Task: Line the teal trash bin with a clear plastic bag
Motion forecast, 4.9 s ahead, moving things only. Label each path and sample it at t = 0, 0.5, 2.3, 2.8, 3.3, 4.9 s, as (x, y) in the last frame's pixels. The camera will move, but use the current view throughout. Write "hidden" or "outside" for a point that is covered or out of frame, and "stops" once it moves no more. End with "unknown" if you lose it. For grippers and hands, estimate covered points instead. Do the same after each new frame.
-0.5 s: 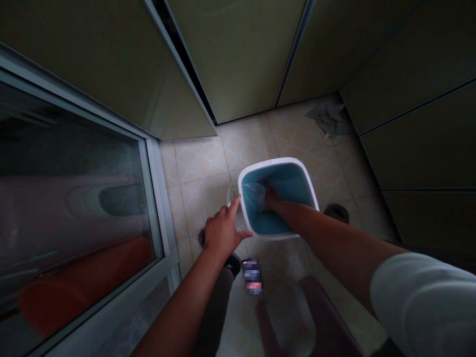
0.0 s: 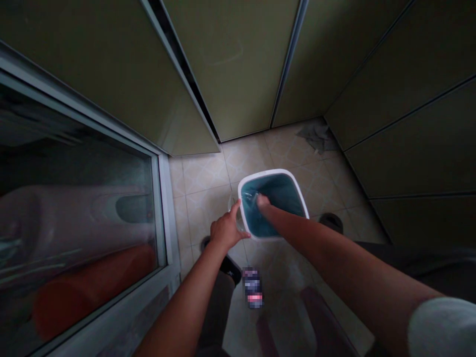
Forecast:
clear plastic bag: (255, 208) (255, 210) hidden hidden (256, 209) (273, 239)
teal trash bin with white hinged rim: (273, 204) (272, 207) (271, 205) (272, 206) (272, 209) (282, 231)

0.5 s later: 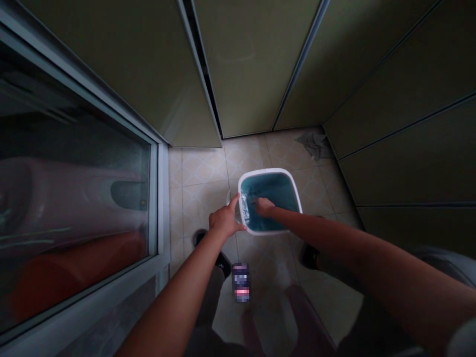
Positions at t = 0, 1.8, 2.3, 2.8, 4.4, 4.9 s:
clear plastic bag: (251, 205) hidden hidden (254, 203) (271, 228) (271, 228)
teal trash bin with white hinged rim: (270, 201) (269, 200) (270, 200) (269, 203) (278, 223) (278, 223)

